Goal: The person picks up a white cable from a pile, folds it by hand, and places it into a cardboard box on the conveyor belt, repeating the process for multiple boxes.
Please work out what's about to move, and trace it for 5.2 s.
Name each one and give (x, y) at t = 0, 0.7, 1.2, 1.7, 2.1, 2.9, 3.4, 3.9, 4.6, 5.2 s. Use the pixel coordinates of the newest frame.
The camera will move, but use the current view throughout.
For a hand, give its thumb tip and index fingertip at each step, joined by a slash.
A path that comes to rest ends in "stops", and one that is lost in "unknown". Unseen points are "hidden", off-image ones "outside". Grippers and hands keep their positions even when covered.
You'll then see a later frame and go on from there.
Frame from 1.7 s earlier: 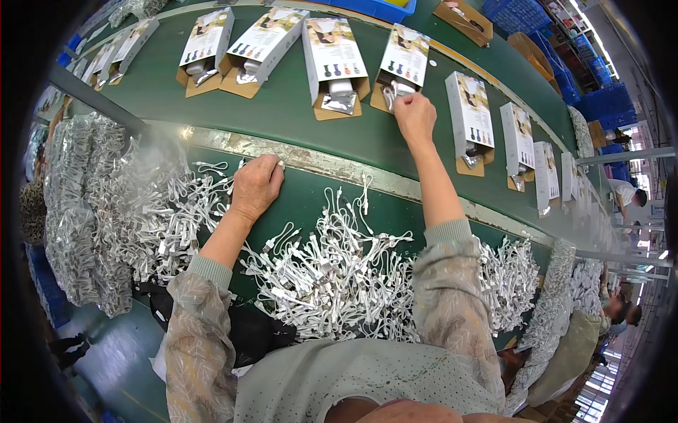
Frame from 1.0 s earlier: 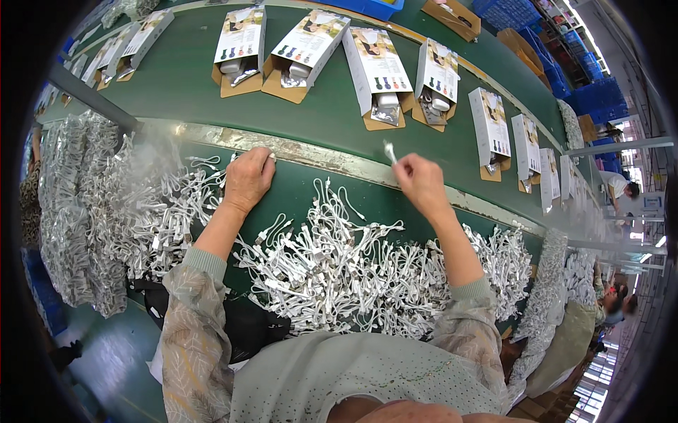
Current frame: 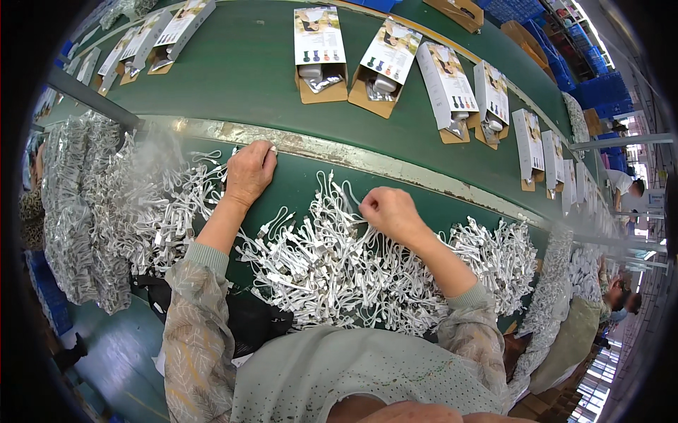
white cable: (352, 197) (415, 97) hidden hidden hidden hidden hidden hidden hidden hidden
white cable: hidden (387, 206) (395, 134) hidden hidden hidden hidden hidden hidden hidden
white cable: hidden hidden (357, 177) (375, 167) (372, 134) (388, 82) (388, 82) hidden hidden hidden
white cable: hidden hidden (348, 193) (348, 193) (348, 193) (348, 193) (377, 188) (373, 148) (440, 109) hidden
white cable: hidden hidden hidden hidden hidden hidden (339, 195) (339, 195) (345, 190) (353, 180)
left hand: (270, 151)/(268, 147) (256, 152)/(254, 147) (243, 165)/(241, 160) (258, 150)/(256, 145) (291, 158)/(288, 154) (302, 153)/(300, 149) (295, 157)/(293, 153) (282, 163)/(280, 159) (288, 151)/(285, 147) (264, 166)/(262, 163)
right hand: (364, 207)/(370, 205) (399, 145)/(395, 137) (413, 140)/(414, 142) (400, 161)/(405, 156) (383, 154)/(385, 157) (387, 178)/(375, 171) (394, 176)/(401, 169) (390, 161)/(393, 163) (359, 184)/(348, 177) (370, 180)/(375, 175)

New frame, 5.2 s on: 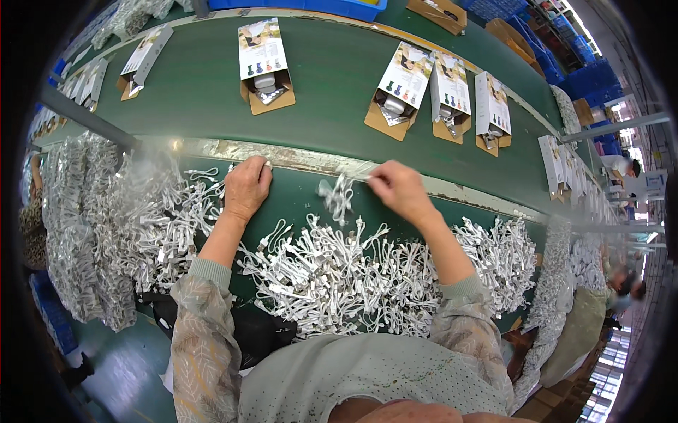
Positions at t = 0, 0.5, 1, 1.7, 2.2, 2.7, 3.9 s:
white cable: (354, 180) (396, 127) hidden hidden hidden hidden hidden
white cable: (339, 195) (354, 144) (354, 144) (411, 157) hidden hidden hidden
white cable: (331, 195) (335, 148) (335, 148) (335, 148) (385, 147) (430, 148) hidden
white cable: (339, 205) (419, 179) (419, 179) (419, 179) (419, 179) (419, 179) (298, 219)
right hand: (371, 180)/(376, 176) (402, 141)/(401, 147) (430, 129)/(432, 142) (419, 163)/(420, 163) (427, 123)/(432, 123) (425, 166)/(430, 161) (316, 224)/(322, 220)

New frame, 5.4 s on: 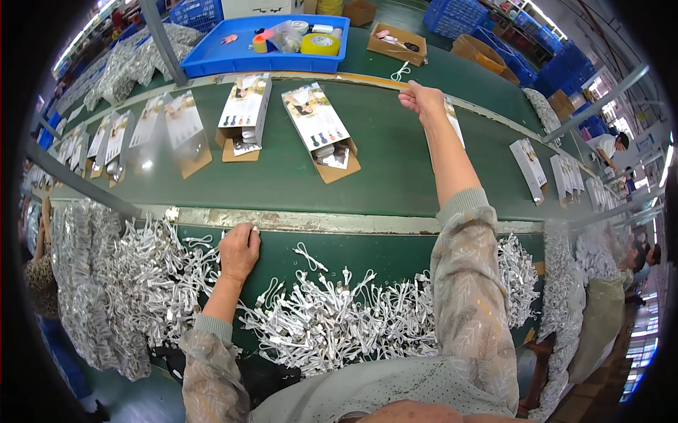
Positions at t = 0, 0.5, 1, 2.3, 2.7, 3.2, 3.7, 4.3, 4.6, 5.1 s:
white cable: (400, 72) (418, 63) stops
white cable: (309, 257) (309, 257) (300, 251) (423, 210) (443, 156) (500, 183) (500, 183) hidden hidden hidden
white cable: hidden hidden hidden (344, 247) (344, 247) (344, 247) (349, 259) (378, 205) (384, 161) hidden
white cable: hidden hidden hidden hidden (367, 265) (408, 217) hidden hidden hidden hidden
left hand: (252, 231)/(251, 228) (249, 234)/(247, 230) (249, 231)/(246, 228) (354, 290)/(358, 288) (353, 269)/(346, 268) (402, 229)/(397, 227) (339, 255)/(348, 244) (374, 221)/(366, 224) (389, 164)/(388, 169) (379, 273)/(388, 249)
right hand: (404, 85)/(399, 90) (316, 256)/(320, 251) (311, 256)/(315, 252) (427, 221)/(426, 219) (439, 161)/(442, 161) (410, 216)/(405, 219) (451, 153)/(452, 157) (472, 169)/(474, 165) (406, 281)/(396, 267) (420, 254)/(419, 251)

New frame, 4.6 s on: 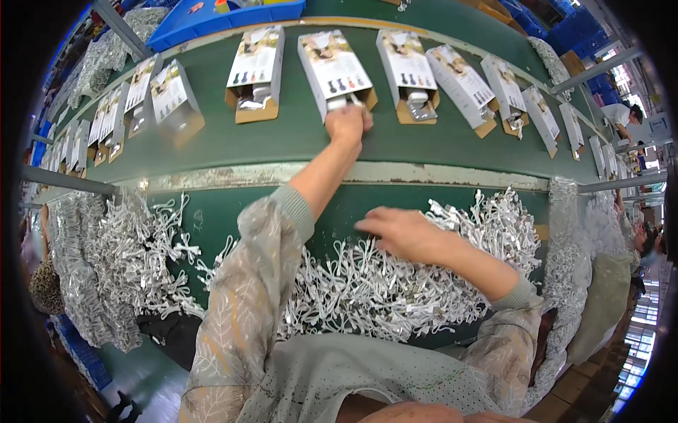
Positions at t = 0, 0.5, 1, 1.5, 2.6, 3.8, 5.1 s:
white cable: hidden (379, 200) (364, 106) (372, 96) hidden hidden hidden
white cable: hidden (367, 217) (367, 217) (326, 197) (384, 102) hidden hidden
white cable: hidden (372, 236) (355, 213) (326, 190) (278, 76) (396, 117) (446, 108)
white cable: hidden hidden hidden hidden hidden (320, 221) (377, 99)
left hand: (360, 105)/(361, 111) (347, 229)/(358, 202) (343, 223)/(338, 210) (315, 205)/(306, 199) (284, 90)/(277, 90) (304, 230)/(298, 227) (375, 112)/(371, 113)
right hand: (379, 239)/(365, 223) (395, 208)/(395, 204) (372, 118)/(371, 119) (356, 154)/(358, 148) (389, 112)/(396, 112) (404, 122)/(409, 119) (443, 106)/(444, 103)

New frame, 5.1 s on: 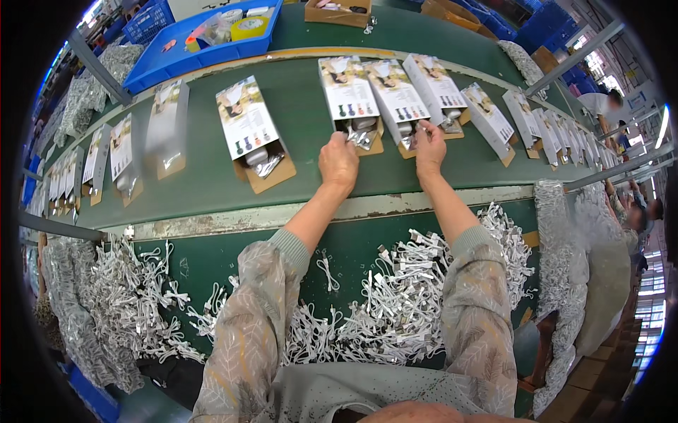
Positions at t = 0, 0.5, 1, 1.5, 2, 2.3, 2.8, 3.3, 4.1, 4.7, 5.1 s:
white cable: (327, 273) (327, 273) (316, 239) (276, 147) (313, 128) hidden hidden hidden hidden hidden hidden
white cable: hidden hidden (374, 171) (418, 145) (441, 146) hidden hidden hidden hidden hidden hidden
white cable: hidden hidden hidden hidden hidden hidden (330, 250) (383, 130) hidden hidden hidden
white cable: hidden hidden hidden hidden hidden hidden (275, 260) (277, 243) (252, 252) (267, 139) (308, 133)
white cable: hidden hidden hidden hidden hidden hidden (316, 251) (316, 251) (332, 183) (366, 131) hidden
left hand: (348, 143)/(344, 145) (322, 248)/(339, 239) (297, 250)/(294, 250) (275, 163)/(276, 171) (318, 191)/(324, 176) (301, 313)/(311, 304) (267, 256)/(268, 253) (269, 246)/(272, 244) (247, 255)/(246, 256) (281, 148)/(283, 146) (273, 236)/(270, 225)
right hand: (417, 128)/(418, 124) (416, 173)/(417, 164) (392, 177)/(392, 176) (422, 151)/(420, 152) (429, 150)/(436, 148) (345, 319)/(339, 309) (343, 251)/(353, 257) (387, 136)/(393, 139) (339, 199)/(341, 201) (365, 138)/(372, 137) (326, 259)/(320, 254)

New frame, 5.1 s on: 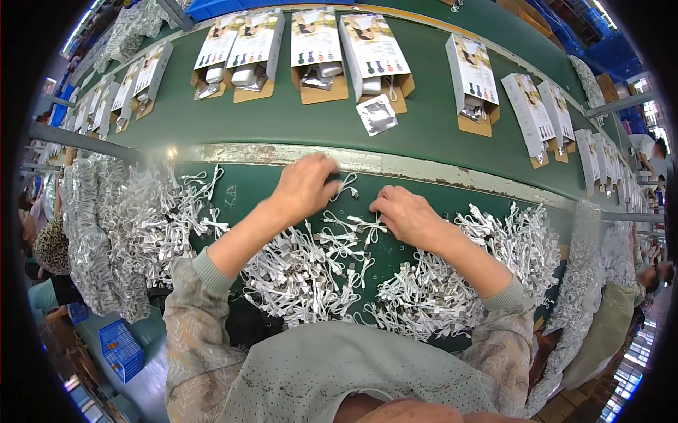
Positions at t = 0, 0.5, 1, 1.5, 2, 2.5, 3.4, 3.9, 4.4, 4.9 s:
white cable: (345, 187) (340, 156) (337, 108) (382, 86) (422, 100) hidden hidden hidden hidden hidden
white cable: (366, 224) (377, 222) (390, 135) (441, 100) hidden hidden hidden hidden hidden hidden
white cable: (374, 229) (375, 216) (374, 139) (404, 132) (435, 133) (396, 96) hidden hidden hidden hidden
white cable: hidden hidden hidden hidden hidden hidden (346, 126) (345, 127) (355, 95) hidden
white cable: hidden hidden hidden hidden hidden hidden (357, 134) (352, 148) (429, 96) hidden
left hand: (334, 183)/(332, 171) (322, 173)/(318, 176) (330, 125)/(324, 132) (378, 96)/(374, 95) (352, 214)/(361, 203) (316, 243)/(323, 238) (343, 135)/(343, 140) (346, 135)/(348, 136) (354, 102)/(351, 94) (310, 212)/(326, 209)
right hand: (383, 216)/(378, 210) (394, 229)/(397, 224) (409, 137)/(409, 139) (440, 99)/(446, 100) (443, 143)/(443, 140) (402, 103)/(401, 110) (359, 145)/(365, 135) (356, 141)/(350, 140) (434, 96)/(437, 95) (359, 210)/(366, 199)

